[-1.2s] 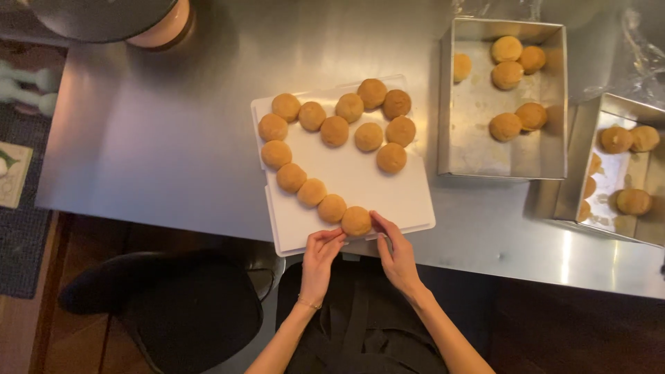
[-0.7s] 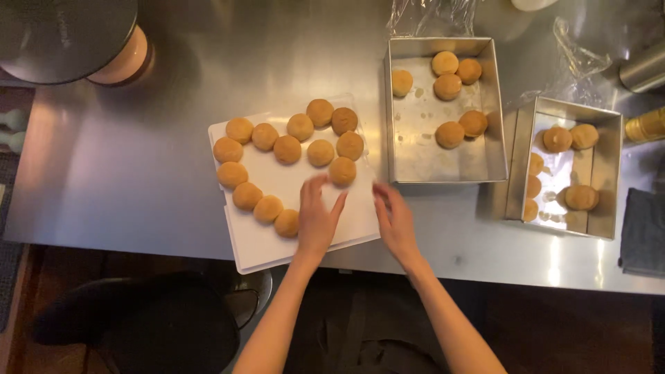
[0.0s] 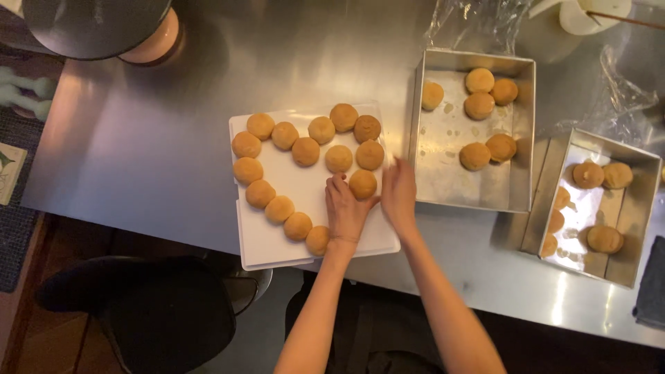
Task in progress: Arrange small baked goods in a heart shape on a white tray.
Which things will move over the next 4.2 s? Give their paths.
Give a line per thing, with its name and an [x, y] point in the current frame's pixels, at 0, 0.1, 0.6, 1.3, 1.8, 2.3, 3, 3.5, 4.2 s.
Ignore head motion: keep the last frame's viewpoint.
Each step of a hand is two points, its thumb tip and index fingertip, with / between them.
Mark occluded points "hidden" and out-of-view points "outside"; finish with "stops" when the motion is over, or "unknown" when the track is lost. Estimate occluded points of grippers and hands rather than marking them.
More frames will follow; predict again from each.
round golden bun: [604, 239] [604, 239] [604, 239] [604, 239] [604, 239] [604, 239] [633, 234] [364, 210] [362, 203]
left hand: [376, 196]/[343, 174] [372, 200]/[344, 174] [371, 198]/[354, 173] [373, 197]/[354, 173] [367, 195]/[346, 170] [371, 200]/[352, 181] [326, 222]/[304, 212] [222, 218]/[197, 211] [357, 217]/[350, 191]
right hand: [386, 172]/[395, 159] [387, 186]/[392, 175] [389, 188]/[392, 173] [383, 193]/[391, 175] [379, 207]/[386, 189] [662, 278]/outside [639, 252]/[646, 224] [358, 224]/[376, 198] [381, 215]/[386, 197]

